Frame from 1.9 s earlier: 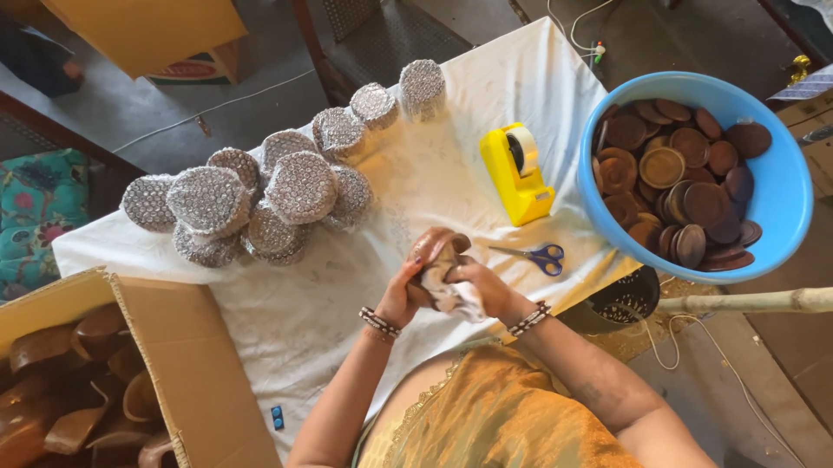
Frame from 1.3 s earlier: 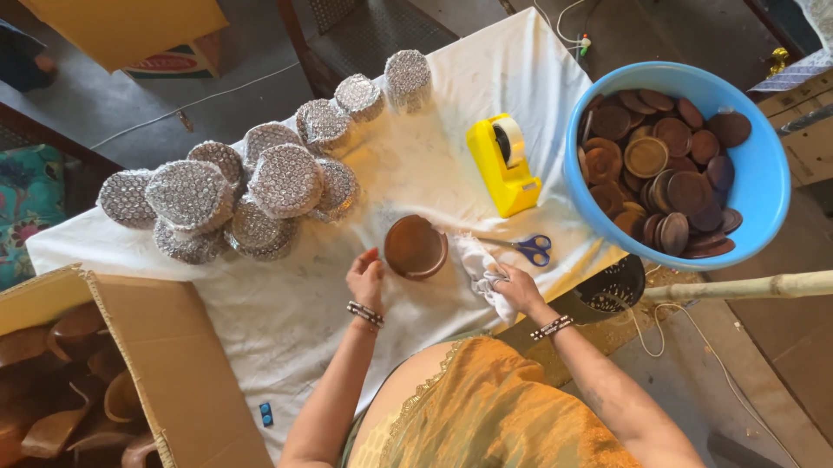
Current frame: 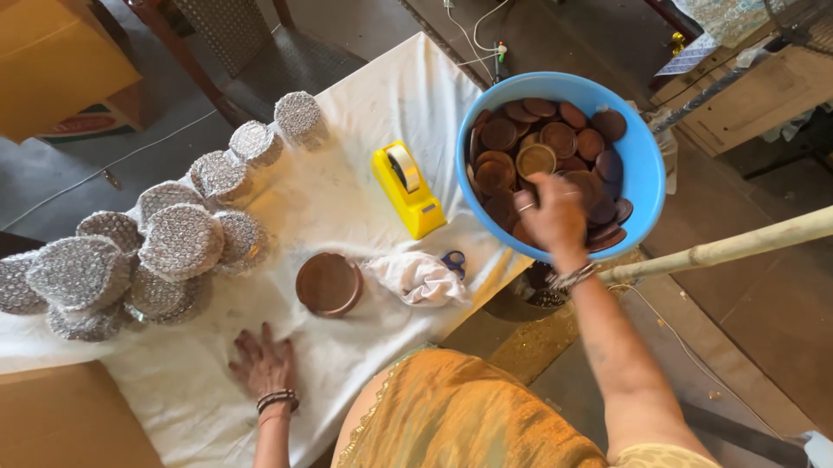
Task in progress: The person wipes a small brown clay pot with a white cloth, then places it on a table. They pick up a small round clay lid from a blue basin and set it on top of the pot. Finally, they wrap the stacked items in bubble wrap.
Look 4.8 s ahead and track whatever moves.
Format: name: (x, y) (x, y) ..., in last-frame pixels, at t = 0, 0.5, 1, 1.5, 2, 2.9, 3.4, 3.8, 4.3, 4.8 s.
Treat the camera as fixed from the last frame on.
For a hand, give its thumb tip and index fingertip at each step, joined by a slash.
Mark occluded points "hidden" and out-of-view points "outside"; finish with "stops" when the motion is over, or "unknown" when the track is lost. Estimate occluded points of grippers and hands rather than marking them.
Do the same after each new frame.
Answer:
grey-brown clay lid: hidden hidden hidden hidden hidden hidden (583, 145) (383, 261) (328, 279) (328, 279)
dark patterned clay lid: hidden hidden hidden (607, 168) (610, 151) (569, 180) hidden hidden hidden hidden
right hand: (522, 194)/(534, 176) (489, 187)/(513, 152) (550, 188)/(564, 148) (605, 163)/(627, 144) (616, 143)/(629, 130) (568, 176)/(573, 163) (587, 143)/(595, 136) (385, 251)/(379, 243) (371, 283)/(368, 274) (397, 239)/(394, 223)

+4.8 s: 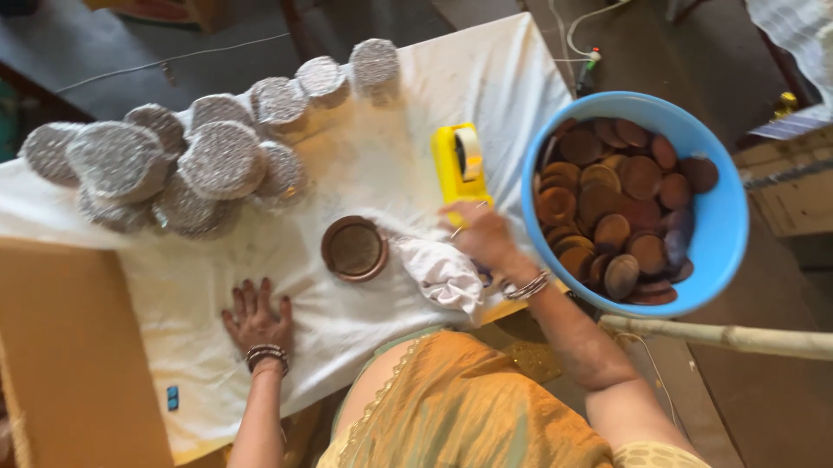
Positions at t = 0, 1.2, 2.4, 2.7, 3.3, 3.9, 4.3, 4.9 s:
right hand: (440, 230)/(442, 212) (592, 180)/(613, 160) (407, 230)/(404, 222) (555, 155)/(556, 154) (593, 192)/(620, 174) (574, 275)/(575, 224) (598, 194)/(611, 183) (583, 196)/(617, 164)

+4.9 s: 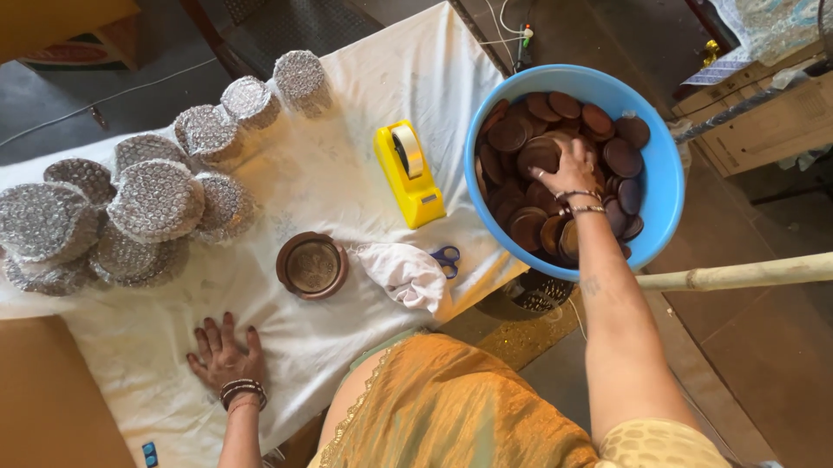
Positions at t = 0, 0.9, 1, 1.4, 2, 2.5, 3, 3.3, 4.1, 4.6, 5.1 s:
brown embossed clay lid: hidden hidden hidden (517, 133) (556, 173) (463, 177) (312, 271) (314, 267) stops
right hand: (534, 175)/(560, 138) (534, 132)/(535, 105) (535, 135)/(526, 108) (549, 144)/(538, 117) (568, 171)/(563, 169) (477, 171)/(471, 170) (341, 242)/(348, 233) (334, 235)/(334, 239) (537, 172)/(548, 169) (498, 172)/(509, 143) (579, 157)/(600, 140)

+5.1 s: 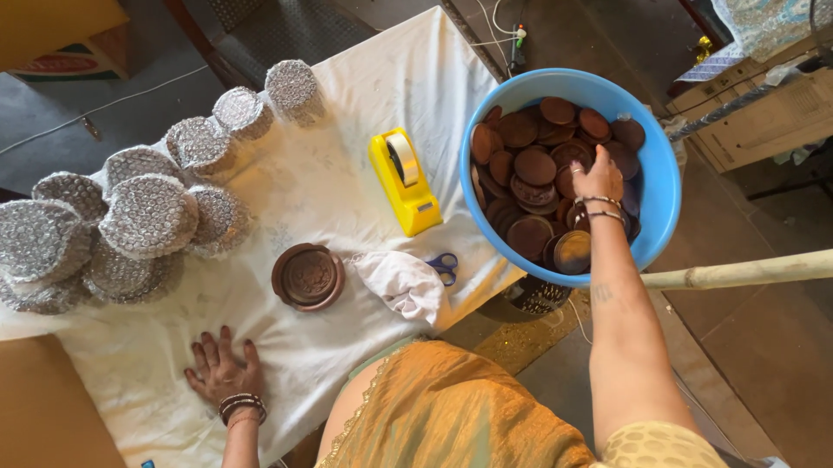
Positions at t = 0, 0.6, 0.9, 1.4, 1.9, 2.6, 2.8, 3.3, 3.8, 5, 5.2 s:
brown embossed clay lid: (308, 276) (308, 276) (308, 276) (308, 276) (308, 276) hidden hidden hidden (319, 277) (284, 268) (278, 283)
dark purple-brown clay lid: hidden hidden hidden hidden (603, 155) (295, 289) (298, 287) (298, 289) (380, 261) (300, 290) (303, 280)
pair of reddish clay lids: hidden (613, 152) (610, 149) (564, 168) (564, 168) hidden hidden hidden hidden hidden hidden
left hand: (247, 343)/(223, 327) (248, 344)/(224, 328) (249, 345)/(225, 328) (250, 344)/(226, 328) (249, 345)/(225, 329) (246, 351)/(221, 335) (246, 350)/(222, 334) (248, 351)/(223, 335) (330, 294)/(288, 272) (252, 271)/(245, 269) (248, 279)/(244, 277)
right hand: (571, 162)/(593, 145) (633, 141)/(637, 140) (595, 155)/(641, 141) (583, 163)/(590, 151) (604, 160)/(621, 155) (329, 304)/(321, 295) (335, 303)/(325, 292) (319, 286)/(308, 261) (394, 257)/(396, 245) (326, 284)/(326, 241) (332, 338)/(305, 288)

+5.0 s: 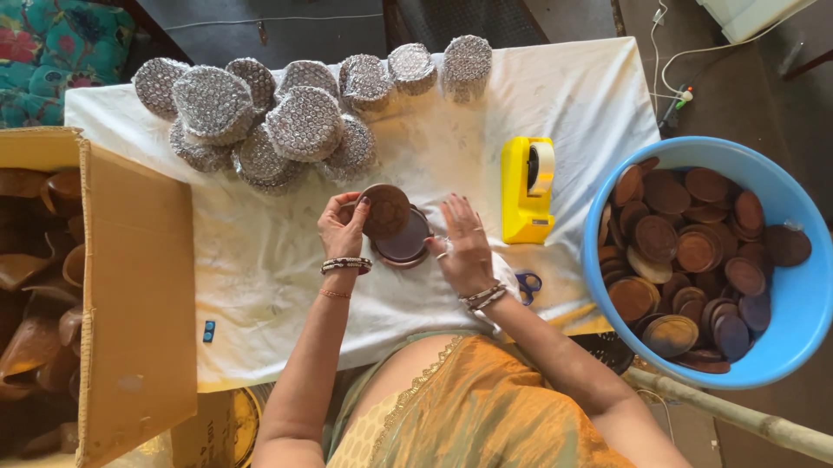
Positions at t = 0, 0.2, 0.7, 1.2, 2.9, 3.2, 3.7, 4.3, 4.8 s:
brown embossed clay lid: (383, 211) (372, 221) (314, 255) (319, 241) (406, 223) stops
left hand: (365, 201)/(359, 196) (359, 205)/(355, 202) (362, 250)/(338, 222) (332, 249)/(312, 227) (332, 255)/(315, 232) (335, 255)/(320, 232) stops
right hand: (427, 240)/(444, 203) (401, 290)/(398, 235) (414, 271)/(409, 242) (462, 281)/(462, 261) unknown

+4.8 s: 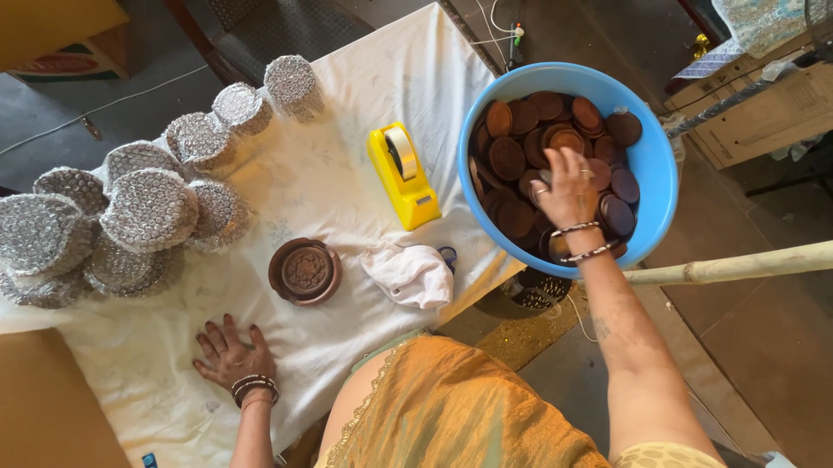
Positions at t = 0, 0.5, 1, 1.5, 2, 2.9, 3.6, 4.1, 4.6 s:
dark brown embossed clay lid: hidden (500, 144) (370, 217) (288, 278) stops
left hand: (254, 329)/(227, 316) (253, 330)/(226, 317) (257, 329)/(228, 317) (259, 330)/(231, 318) (259, 331)/(232, 319) (289, 339)/(259, 321) outside outside outside
right hand: (537, 183)/(553, 147) (497, 160)/(509, 142) (393, 219)/(390, 209) (355, 294)/(352, 287) (385, 303)/(376, 284) (384, 303)/(376, 287) (384, 288)/(377, 274) (354, 279)/(360, 275) (279, 346)/(282, 338)

